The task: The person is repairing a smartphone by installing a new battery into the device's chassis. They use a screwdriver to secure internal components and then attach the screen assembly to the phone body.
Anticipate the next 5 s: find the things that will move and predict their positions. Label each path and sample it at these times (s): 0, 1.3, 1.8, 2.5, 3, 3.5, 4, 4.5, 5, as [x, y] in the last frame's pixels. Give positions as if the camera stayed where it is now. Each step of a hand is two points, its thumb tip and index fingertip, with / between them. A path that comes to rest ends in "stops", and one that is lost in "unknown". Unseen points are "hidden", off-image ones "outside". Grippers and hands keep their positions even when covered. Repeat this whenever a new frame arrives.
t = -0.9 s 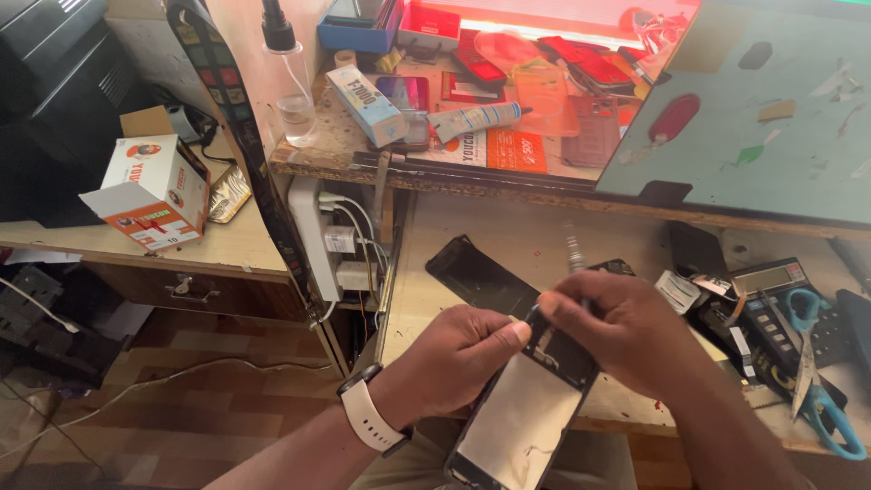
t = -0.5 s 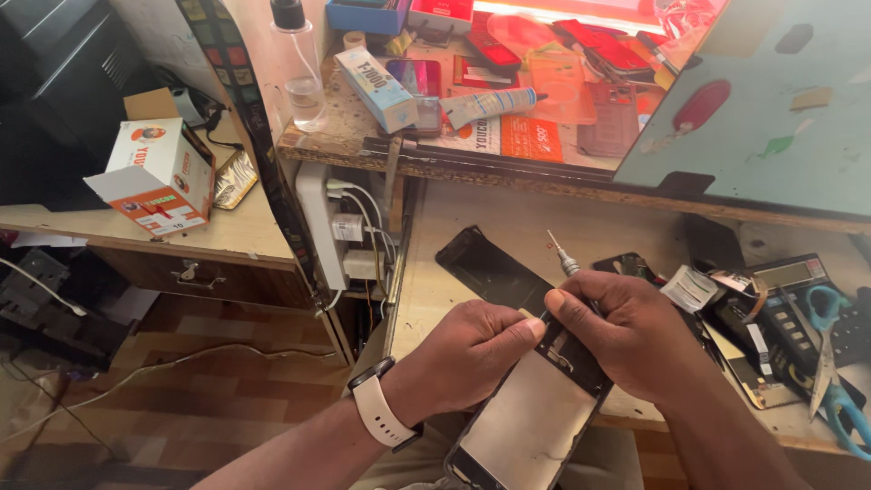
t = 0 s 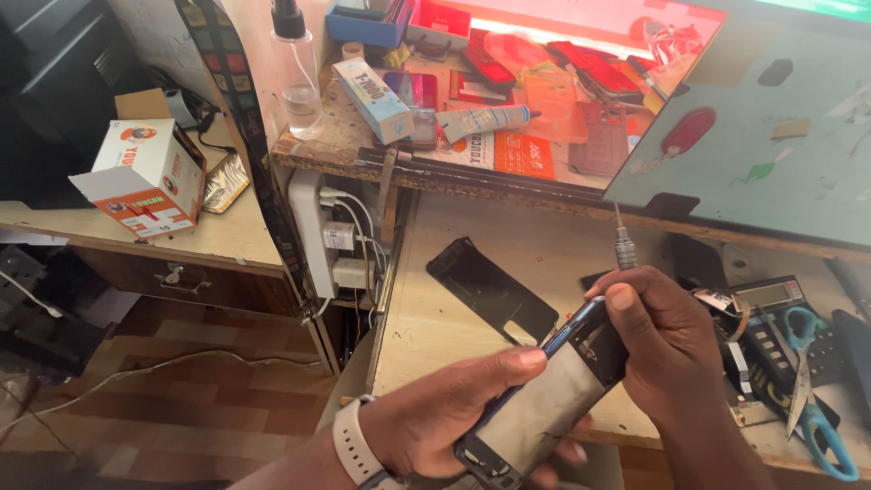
blue-framed smartphone assembly: [542, 397] [517, 346] [516, 339] [531, 348] [526, 346] [530, 370] [556, 371] stops
silver precision screwdriver: [625, 253] [587, 304] stops
left hand: [532, 351]/[583, 390] [530, 345]/[499, 289] [537, 339]/[487, 291] [533, 371]/[516, 291] [531, 377]/[503, 285] [548, 405]/[522, 297] [559, 422]/[550, 307] [570, 409]/[526, 297] [568, 407]/[525, 296]
right hand: [619, 293]/[595, 299] [554, 393]/[537, 377] [566, 428]/[556, 380] [590, 416]/[589, 358] [586, 426]/[583, 378] [556, 401]/[575, 350] [586, 335]/[590, 299] [614, 318]/[595, 298] [612, 318]/[595, 300]

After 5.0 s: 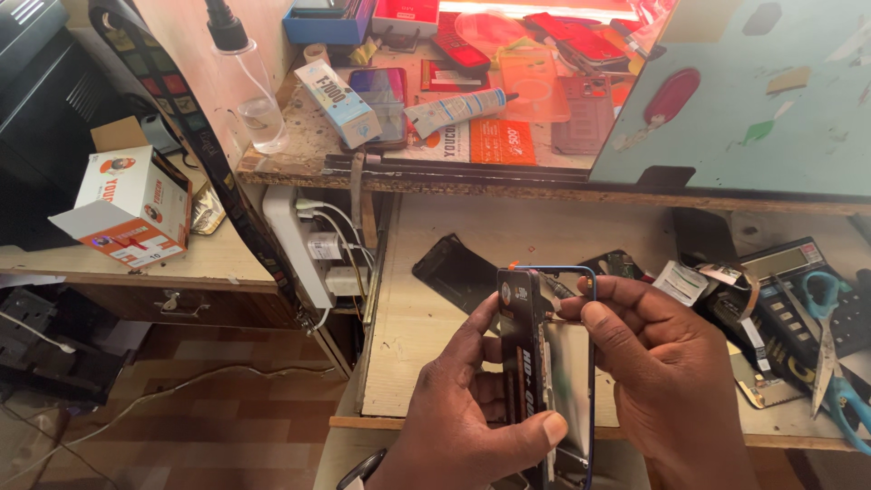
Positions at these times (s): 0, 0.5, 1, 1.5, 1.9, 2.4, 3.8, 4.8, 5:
blue-framed smartphone assembly: [544, 374] [545, 383] [523, 376] [523, 378] [527, 384] [541, 395] [526, 398] [513, 394] [513, 392]
left hand: [550, 418]/[506, 294] [538, 438]/[536, 307] [489, 423]/[541, 364] [495, 417]/[547, 365] [480, 403]/[553, 373] [491, 424]/[558, 381] [510, 363]/[551, 424] [502, 343]/[555, 398] [498, 343]/[555, 396]
right hand: [599, 309]/[582, 290] [572, 346]/[584, 306] [541, 358]/[576, 286] [536, 353]/[570, 290] [603, 295]/[594, 278] [603, 339]/[587, 305] [598, 319]/[583, 321] [599, 318]/[589, 295] [600, 317]/[585, 304]

